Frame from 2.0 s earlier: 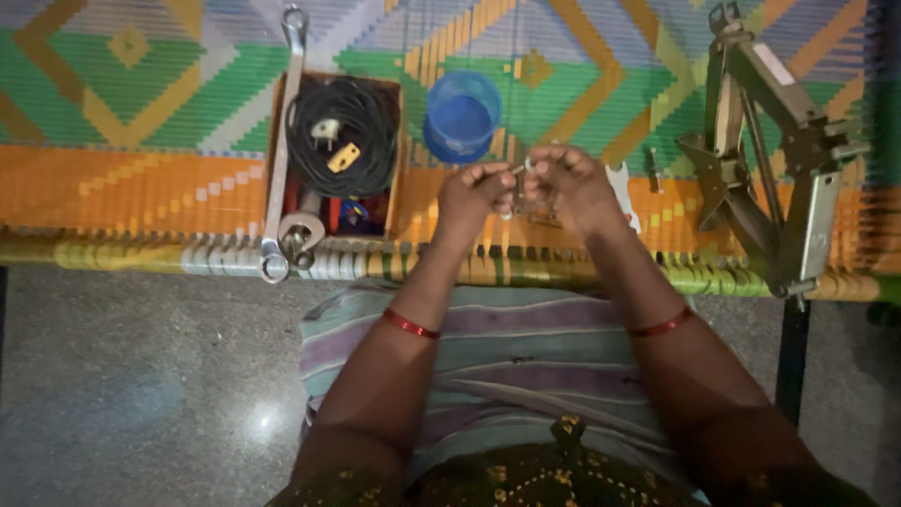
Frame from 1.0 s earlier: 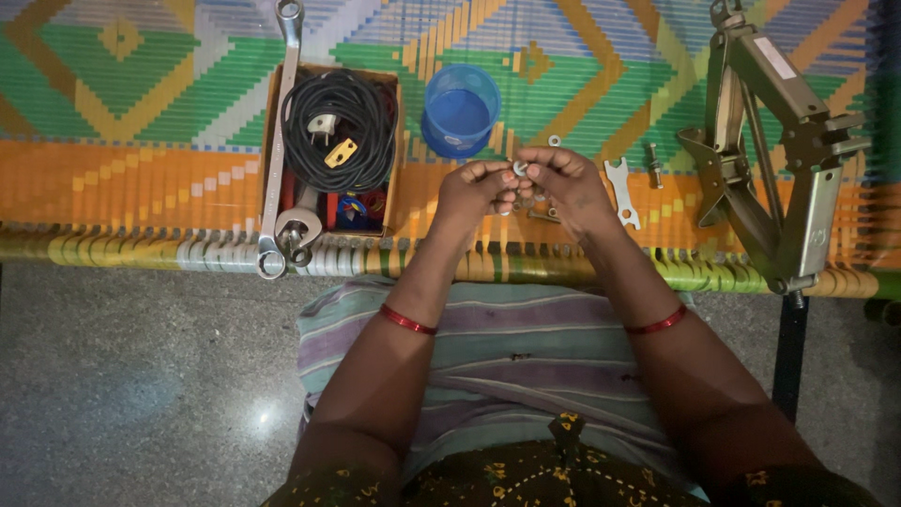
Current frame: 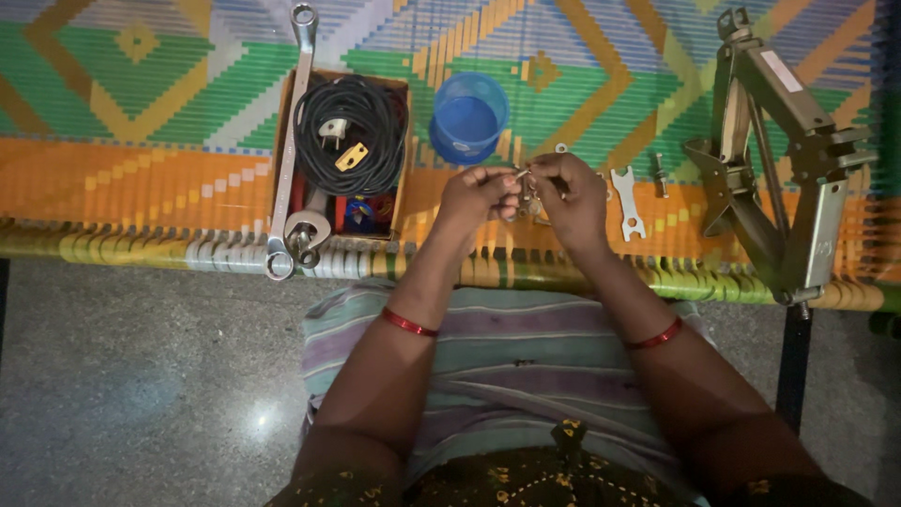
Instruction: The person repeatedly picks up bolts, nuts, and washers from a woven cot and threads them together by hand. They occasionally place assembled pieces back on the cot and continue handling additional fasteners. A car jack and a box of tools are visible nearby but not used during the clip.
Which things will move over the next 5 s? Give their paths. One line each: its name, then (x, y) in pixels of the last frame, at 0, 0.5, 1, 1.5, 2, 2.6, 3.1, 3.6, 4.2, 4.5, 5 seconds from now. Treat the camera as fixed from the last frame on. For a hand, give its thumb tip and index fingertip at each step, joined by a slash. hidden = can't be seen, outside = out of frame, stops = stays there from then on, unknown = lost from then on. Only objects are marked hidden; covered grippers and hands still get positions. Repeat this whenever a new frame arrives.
small steel bolt: (520, 175) (520, 178) hidden hidden hidden hidden (490, 185) (500, 186) (512, 186) stops
small brass-coloured nut: (529, 169) (527, 175) (549, 175) (571, 175) (593, 175) stops
left hand: (511, 176)/(515, 174) (513, 178)/(517, 180) (497, 168)/(498, 158) (489, 161)/(497, 152) (490, 162)/(496, 157) (487, 171)/(496, 163) (487, 168)/(504, 170) (497, 175)/(503, 168) (505, 180)/(504, 160) (504, 177)/(503, 164) (500, 177)/(501, 176)
right hand: (534, 175)/(537, 170) (536, 180)/(534, 171) (604, 143)/(604, 133) (591, 162)/(589, 153) (602, 210)/(611, 196) (556, 193)/(551, 183) (526, 195)/(524, 186) (517, 202)/(519, 197) (511, 203)/(506, 175) (513, 197)/(509, 177) (529, 178)/(524, 170)

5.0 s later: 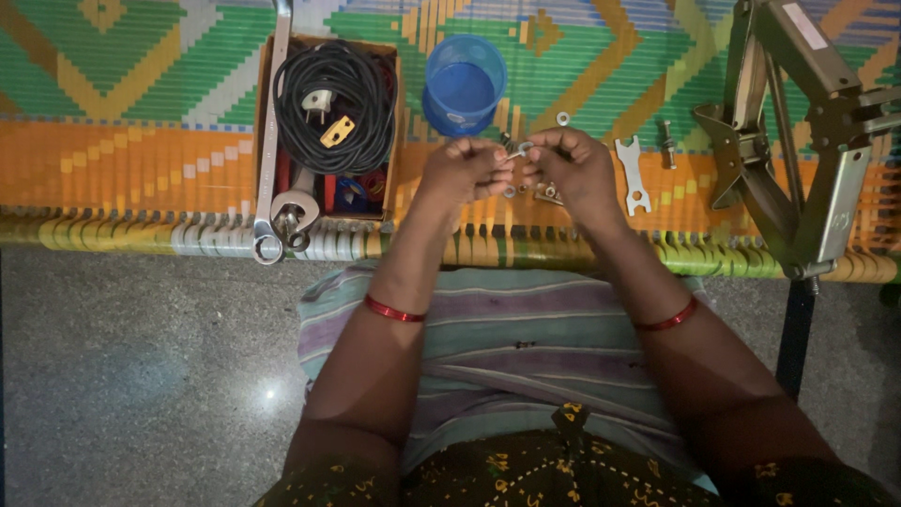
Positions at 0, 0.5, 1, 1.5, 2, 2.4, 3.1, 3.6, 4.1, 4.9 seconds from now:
left hand: (502, 151)/(503, 150) (503, 149)/(506, 152) (498, 146)/(508, 138) (500, 145)/(512, 138) (506, 152)/(512, 142) (510, 157)/(517, 149) (502, 153)/(510, 143) (482, 143)/(494, 135) stops
right hand: (533, 151)/(527, 142) (528, 156)/(520, 143) (531, 159)/(515, 146) (535, 167)/(509, 159) (550, 146)/(538, 130) (532, 152)/(535, 143) (561, 135)/(559, 128) (585, 133)/(576, 124) (539, 181)/(527, 159) (515, 183)/(514, 174)

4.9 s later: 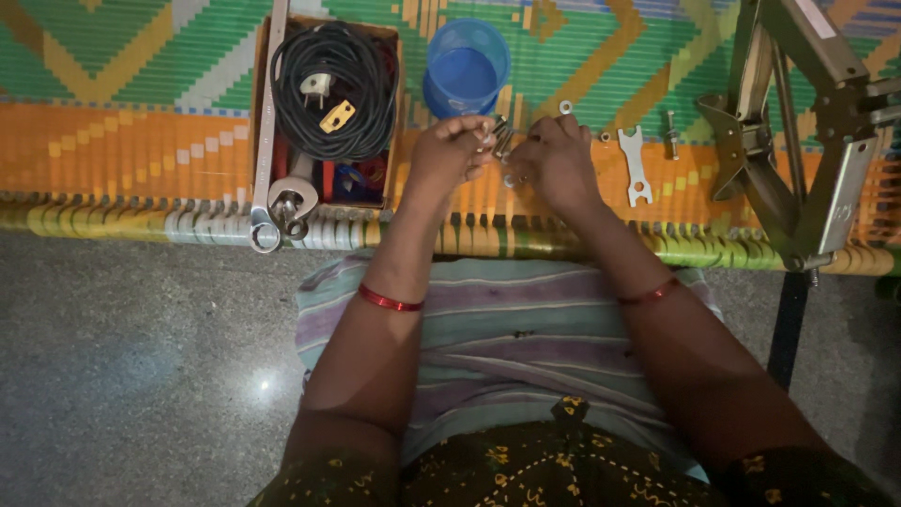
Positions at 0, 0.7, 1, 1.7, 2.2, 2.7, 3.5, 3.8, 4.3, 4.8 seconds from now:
small steel bolt: hidden (498, 138) (506, 148) (505, 145) (504, 148) (492, 158) (504, 151) (507, 153) hidden hidden
left hand: (482, 131)/(491, 125) (490, 133)/(500, 139) (497, 141)/(506, 150) (498, 134)/(511, 128) (502, 131)/(508, 136) (490, 137)/(500, 133) (501, 146)/(511, 146) (502, 157)/(507, 153) (503, 161)/(507, 165) (507, 159)/(513, 151)
right hand: (514, 173)/(512, 163) (526, 150)/(532, 145) (525, 141)/(526, 133) (516, 147)/(518, 139) (518, 151)/(515, 144) (580, 134)/(577, 124) (535, 148)/(530, 132) (518, 154)/(515, 141) (516, 159)/(513, 145) (509, 168)/(522, 152)

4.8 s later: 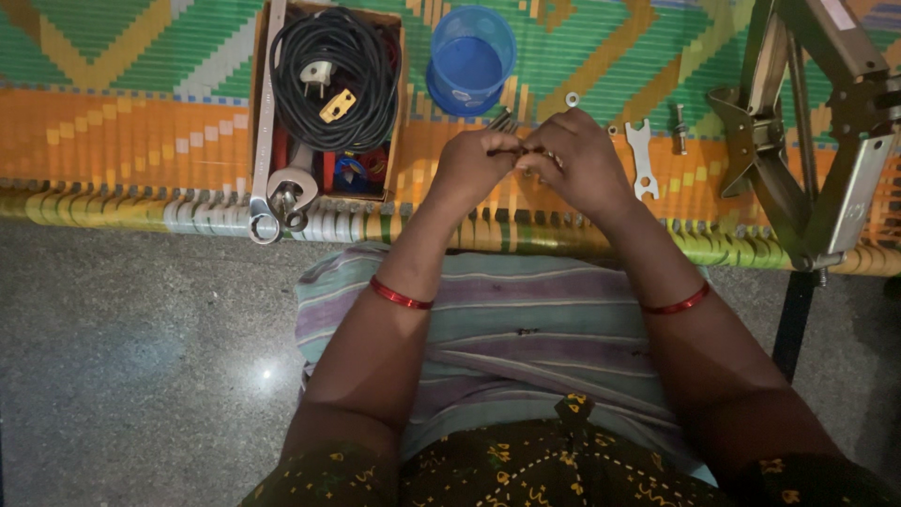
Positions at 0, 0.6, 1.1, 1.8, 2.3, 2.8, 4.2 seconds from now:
small steel hex nut: hidden (525, 149) (525, 150) (509, 123) (504, 125) (517, 132) (516, 125)
left hand: (515, 155)/(521, 147) (514, 155)/(523, 141) (516, 154)/(524, 148) (502, 128)/(513, 109) (497, 131)/(507, 116) (508, 138)/(523, 121) (508, 127)/(518, 125)
right hand: (517, 164)/(531, 148) (524, 159)/(525, 141) (519, 163)/(521, 140) (491, 199)/(499, 187) (488, 215)/(493, 200) (447, 252)/(457, 225) (575, 147)/(574, 143)

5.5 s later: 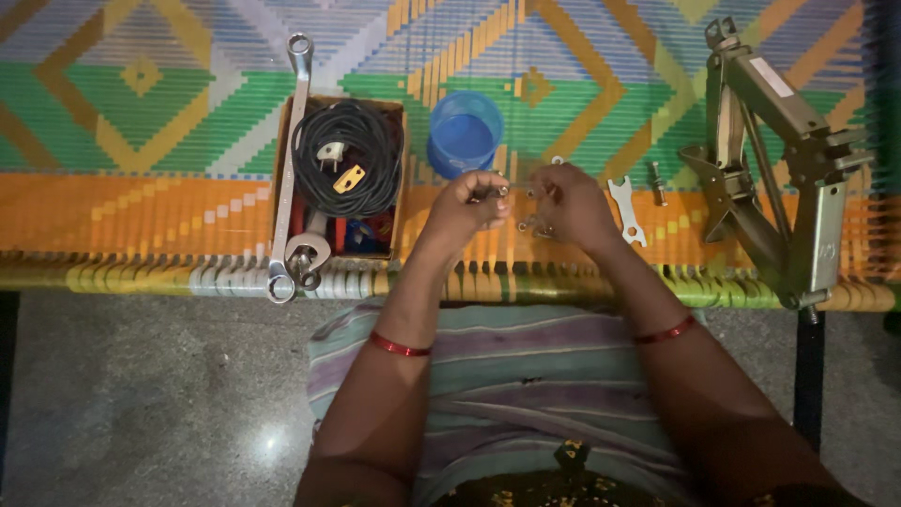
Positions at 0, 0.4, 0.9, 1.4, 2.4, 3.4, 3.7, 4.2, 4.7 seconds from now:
slim steel bolt: hidden (533, 185) (522, 193) (523, 192) (520, 197) (521, 200) (520, 208) (522, 202) (476, 183)
left hand: (504, 200)/(505, 185) (501, 202)/(499, 189) (510, 206)/(509, 193) (514, 200)/(513, 196) (515, 203)/(515, 200) (515, 198)/(525, 206) (516, 197)/(527, 211) (511, 195)/(527, 210) (470, 167)/(482, 174)
right hand: (534, 190)/(536, 182) (546, 189)/(534, 179) (536, 194)/(517, 183) (539, 192)/(518, 182) (529, 191)/(525, 182) (545, 191)/(538, 174) (537, 191)/(530, 179) (540, 195)/(531, 182) (562, 175)/(562, 166)

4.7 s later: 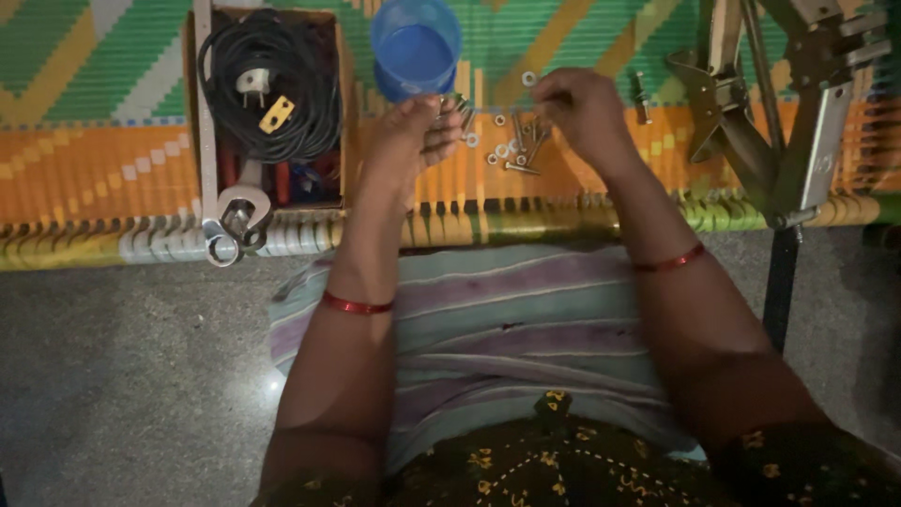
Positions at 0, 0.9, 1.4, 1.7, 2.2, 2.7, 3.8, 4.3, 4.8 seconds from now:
small steel hex nut: hidden (443, 99) (447, 101) (466, 111) (488, 122) (487, 127) (500, 142) (508, 147) (510, 157)
slim steel bolt: (443, 120) (430, 117) (423, 115) hidden hidden hidden hidden hidden hidden
long steel bolt: hidden hidden hidden (516, 102) (505, 107) (501, 113) (514, 130) (519, 137) (519, 137)
left hand: (434, 100)/(450, 108) (447, 104)/(437, 94) (454, 112)/(445, 96) (468, 124)/(463, 105) (484, 133)/(484, 112) (484, 131)/(488, 113) (496, 142)/(502, 130) (502, 147)/(510, 139) (505, 149)/(520, 149)
right hand: (542, 103)/(541, 92) (464, 152)/(464, 141) (480, 151)/(477, 136) (509, 108)/(494, 82) (516, 108)/(510, 89) (510, 112)/(503, 97) (525, 126)/(532, 106) (529, 124)/(538, 115) (530, 127)/(522, 111)

